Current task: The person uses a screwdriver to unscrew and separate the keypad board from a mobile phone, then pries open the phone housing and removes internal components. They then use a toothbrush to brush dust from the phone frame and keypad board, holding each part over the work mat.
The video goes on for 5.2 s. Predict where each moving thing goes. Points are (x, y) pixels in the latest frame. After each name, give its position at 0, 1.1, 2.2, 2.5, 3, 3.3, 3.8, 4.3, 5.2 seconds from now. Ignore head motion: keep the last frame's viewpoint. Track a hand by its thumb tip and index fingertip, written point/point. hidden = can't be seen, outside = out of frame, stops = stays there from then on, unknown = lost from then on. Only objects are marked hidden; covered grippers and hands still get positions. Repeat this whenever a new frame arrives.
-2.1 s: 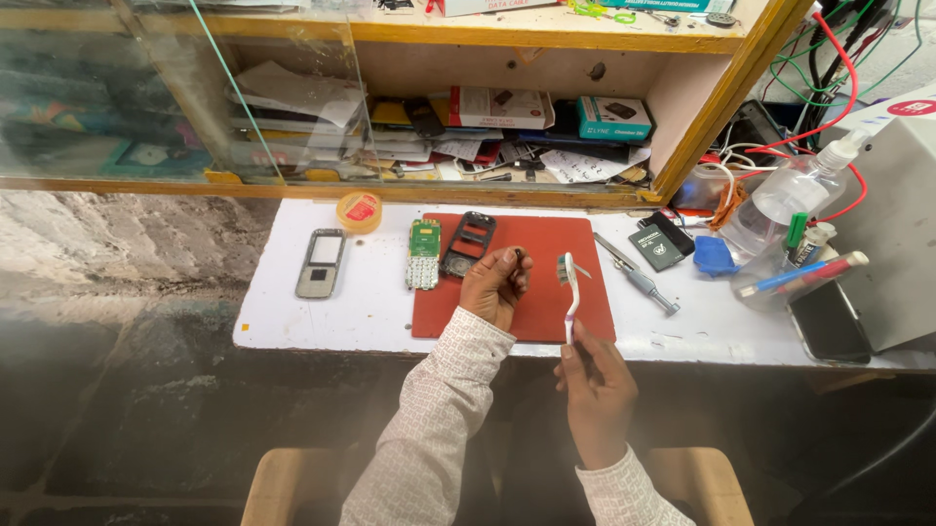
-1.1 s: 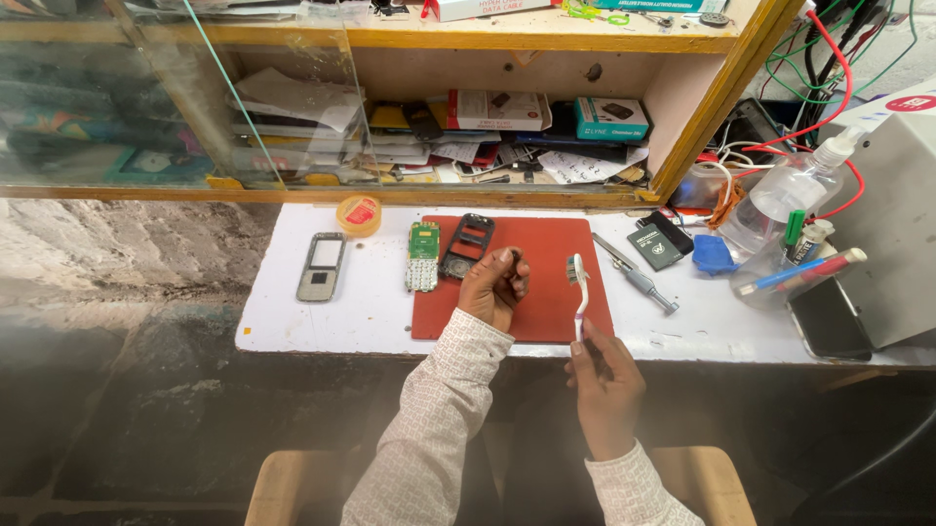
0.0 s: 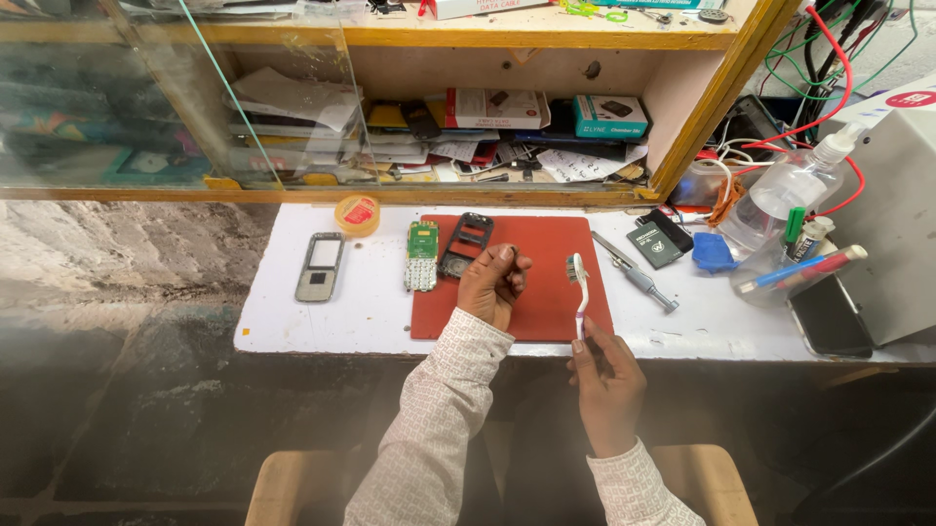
white and purple toothbrush: (581, 313) (565, 308) (550, 308) (554, 296) (576, 314) (575, 317) (568, 319) (580, 327) (572, 303)
tiny dark phone component: (515, 251) (531, 251) (529, 258) (534, 259) (535, 261) (540, 261) (539, 269) stops
left hand: (505, 248)/(512, 252) (523, 257)/(527, 244) (516, 256)/(513, 262) (526, 260)/(521, 262) (525, 262)/(527, 259) (528, 264)/(535, 261) (535, 270)/(538, 268) stops
right hand: (578, 344)/(582, 319) (567, 344)/(568, 318) (554, 346)/(553, 317) (557, 331)/(560, 305) (580, 350)/(582, 321) (578, 353)/(580, 324) (573, 348)/(578, 320) (583, 358)/(586, 331) (570, 339)/(572, 315)

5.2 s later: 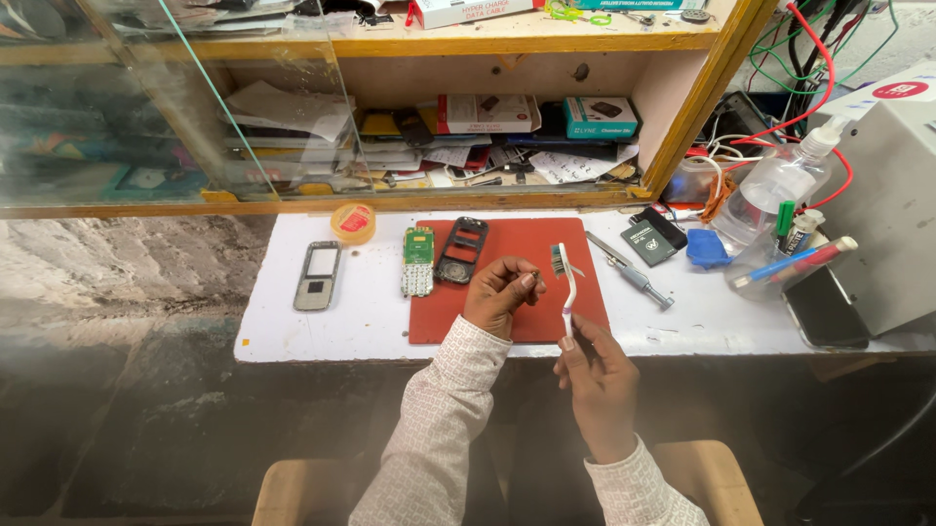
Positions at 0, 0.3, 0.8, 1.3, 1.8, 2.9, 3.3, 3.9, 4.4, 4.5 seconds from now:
white and purple toothbrush: (567, 307) (571, 310) (581, 324) (589, 325) (685, 266) (693, 268) stops
black phone frame: (462, 251) (462, 251) (462, 251) (462, 251) (462, 251) (462, 251) (462, 251) (490, 236) (536, 296) (537, 298)
tiny dark phone component: (535, 273) (536, 275) (542, 278) (545, 276) (545, 277) (570, 305) (580, 296) stops
left hand: (529, 277)/(530, 271) (529, 279)/(531, 273) (535, 280)/(535, 273) (538, 279)/(539, 273) (538, 279)/(539, 275) (567, 308)/(569, 304) (548, 285)/(540, 271) (513, 257)/(473, 229) (554, 285)/(536, 271) (547, 281)/(535, 273)
right hand: (567, 343)/(569, 318) (571, 345)/(575, 318) (581, 358)/(583, 332) (586, 358)/(590, 334) (687, 286)/(695, 270) (578, 313)/(575, 302) (583, 306)/(578, 293) (582, 308)/(582, 298) (590, 305)/(588, 295) (591, 306)/(589, 296)

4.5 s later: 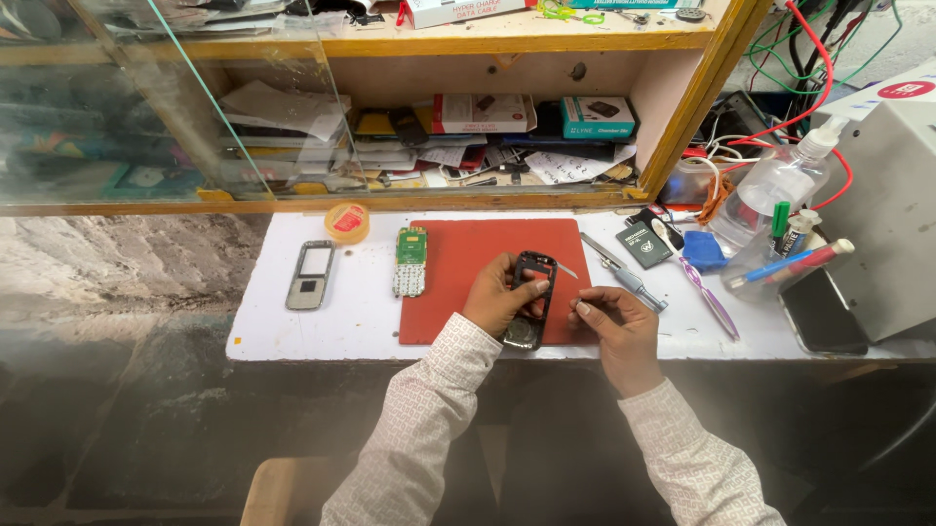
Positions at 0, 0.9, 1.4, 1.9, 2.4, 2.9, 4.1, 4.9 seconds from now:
tiny dark phone component: (575, 301) (568, 301) (525, 257) hidden hidden hidden hidden hidden
left hand: (542, 282)/(530, 274) (530, 274)/(525, 271) (539, 276)/(532, 275) (545, 283)/(537, 280) (548, 284)/(537, 282) (547, 288)/(540, 282) (517, 258)/(525, 257) (537, 279)/(536, 254)
right hand: (585, 307)/(584, 297) (574, 310)/(571, 300) (533, 261)/(534, 246) (535, 267)/(532, 251) (539, 266)/(537, 253) (543, 265)/(542, 257) (536, 275)/(534, 256) (560, 268)/(566, 249)

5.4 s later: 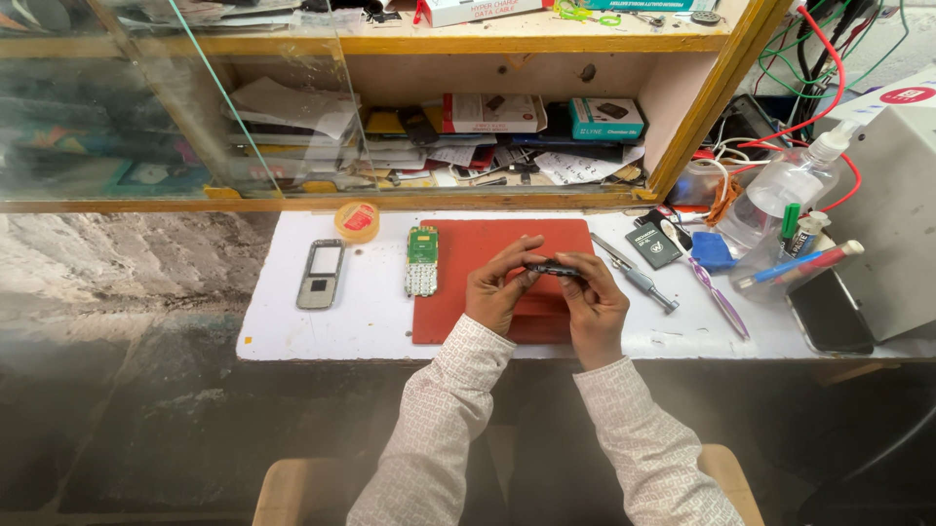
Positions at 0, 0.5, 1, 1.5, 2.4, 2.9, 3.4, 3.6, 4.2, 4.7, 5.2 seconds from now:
white and purple toothbrush: (698, 272) (698, 272) (698, 272) (698, 272) (698, 272) (698, 272) (698, 272) (698, 272) (699, 271) (681, 272) (591, 287)
black phone frame: (554, 269) (551, 268) (543, 264) (535, 262) (527, 249) (516, 249) (523, 253) (519, 258) (512, 272) (513, 286) (525, 297)
left hand: (537, 276)/(540, 258) (537, 277)/(540, 262) (533, 276)/(521, 239) (517, 274)/(501, 233) (510, 255)/(501, 223) (489, 248)/(510, 233) (497, 249)/(515, 242) (492, 246)/(506, 231) (465, 244)/(505, 225) (477, 241)/(516, 233) (497, 252)/(536, 249)
right hand: (561, 276)/(562, 259) (560, 277)/(560, 259) (559, 282)/(561, 266) (562, 289)/(553, 266) (543, 286)/(547, 258) (530, 301)/(529, 283) (541, 289)/(551, 257) (540, 291)/(543, 264) (697, 289)/(712, 274) (682, 297)/(678, 273) (622, 315)/(611, 289)

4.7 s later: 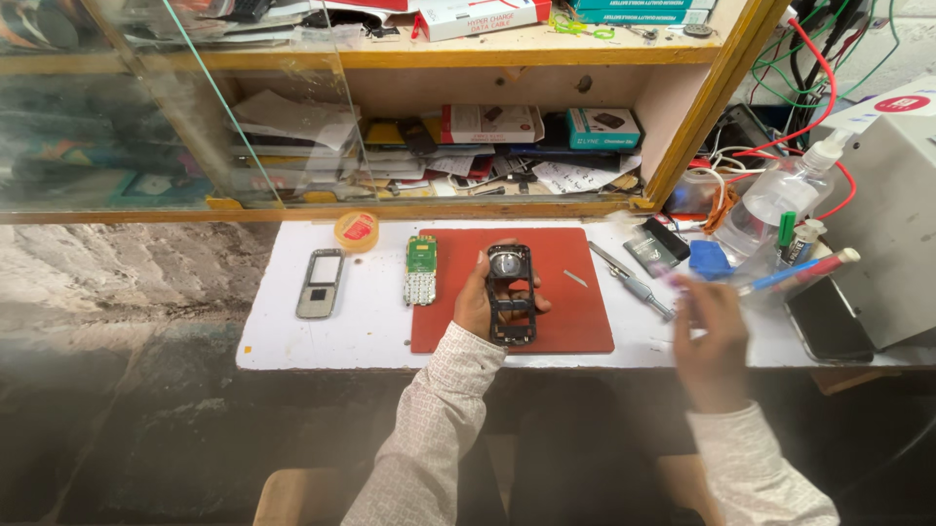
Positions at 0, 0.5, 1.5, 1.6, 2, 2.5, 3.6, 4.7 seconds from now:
white and purple toothbrush: (679, 282) (588, 297) (564, 313) (591, 303) (590, 298) (574, 305) (580, 314) (589, 304)
black phone frame: (512, 295) (523, 307) stops
left hand: (476, 251)/(515, 243) (495, 262)/(535, 259) stops
right hand: (680, 306)/(676, 282) (620, 324)/(609, 299) (595, 336)/(579, 312) (618, 328)/(602, 309) (628, 320)/(612, 300) (598, 329)/(589, 317) (615, 339)/(600, 319) (619, 326)/(611, 308)

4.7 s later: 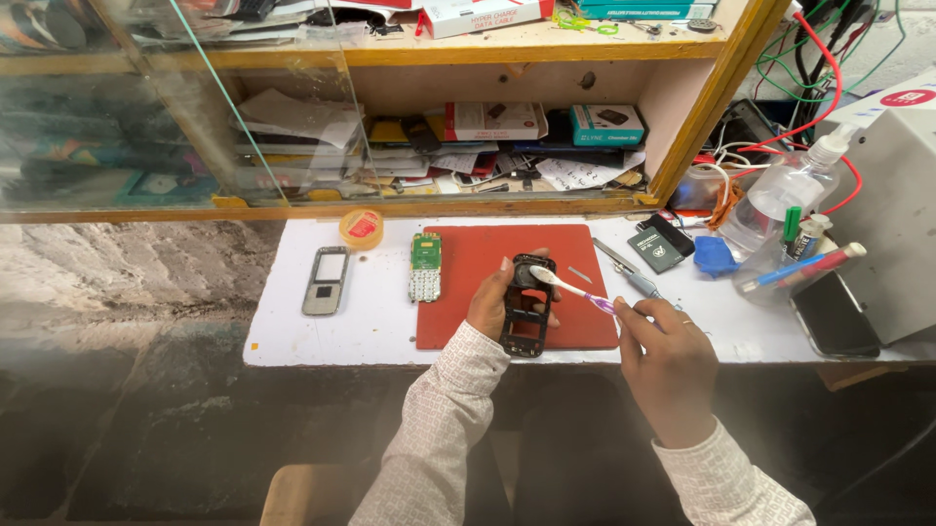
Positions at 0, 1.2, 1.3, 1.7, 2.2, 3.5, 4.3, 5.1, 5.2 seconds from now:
white and purple toothbrush: (595, 300) (600, 294) (595, 293) (566, 310) (520, 316) (522, 375) (535, 377) (546, 356) (535, 362)
black phone frame: (528, 305) (525, 305) (531, 309) (528, 304) (516, 294) (501, 278) (493, 273) stops
left hand: (500, 255)/(546, 255) (495, 255)/(545, 253) (503, 257)/(553, 263) (500, 255)/(548, 253) (477, 253)/(520, 235) (459, 252)/(501, 243) (452, 251)/(499, 245) stops
right hand: (624, 322)/(617, 304) (631, 315)/(627, 299) (627, 316)/(619, 299) (590, 333)/(588, 318) (531, 355)/(535, 331) (533, 415)/(535, 390) (550, 414)/(550, 389) (562, 390)/(559, 367) (554, 395)/(551, 370)

